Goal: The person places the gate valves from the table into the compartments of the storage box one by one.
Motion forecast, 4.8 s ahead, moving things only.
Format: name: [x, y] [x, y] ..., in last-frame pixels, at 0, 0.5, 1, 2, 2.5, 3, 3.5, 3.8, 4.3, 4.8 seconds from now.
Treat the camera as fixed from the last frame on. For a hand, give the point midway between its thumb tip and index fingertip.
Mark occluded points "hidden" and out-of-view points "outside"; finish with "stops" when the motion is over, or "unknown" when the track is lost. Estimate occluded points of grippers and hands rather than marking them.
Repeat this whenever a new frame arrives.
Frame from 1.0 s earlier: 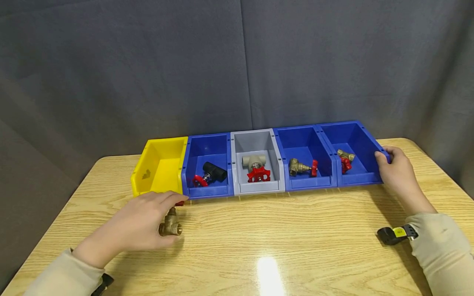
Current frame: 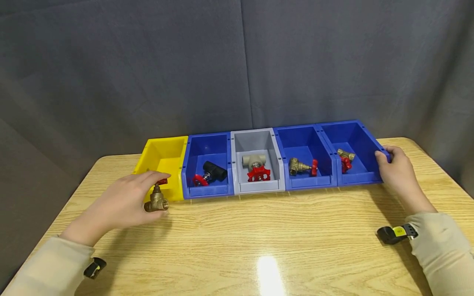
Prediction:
brass gate valve with red handle: [157, 198] [154, 183] [152, 174] [163, 168] [167, 167] [167, 165] [168, 167] [168, 171] [170, 172] [169, 176]
left hand: [172, 192] [168, 178] [167, 170] [177, 164] [180, 163] [180, 164] [180, 167] [180, 173] [181, 174] [181, 178]

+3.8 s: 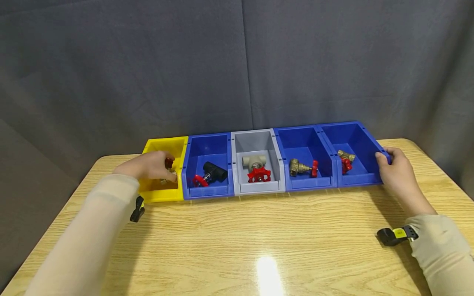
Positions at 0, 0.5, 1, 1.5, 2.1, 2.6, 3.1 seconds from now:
left hand: [180, 173] [181, 175] [181, 178] [181, 167] [183, 161] [180, 154] [176, 156]

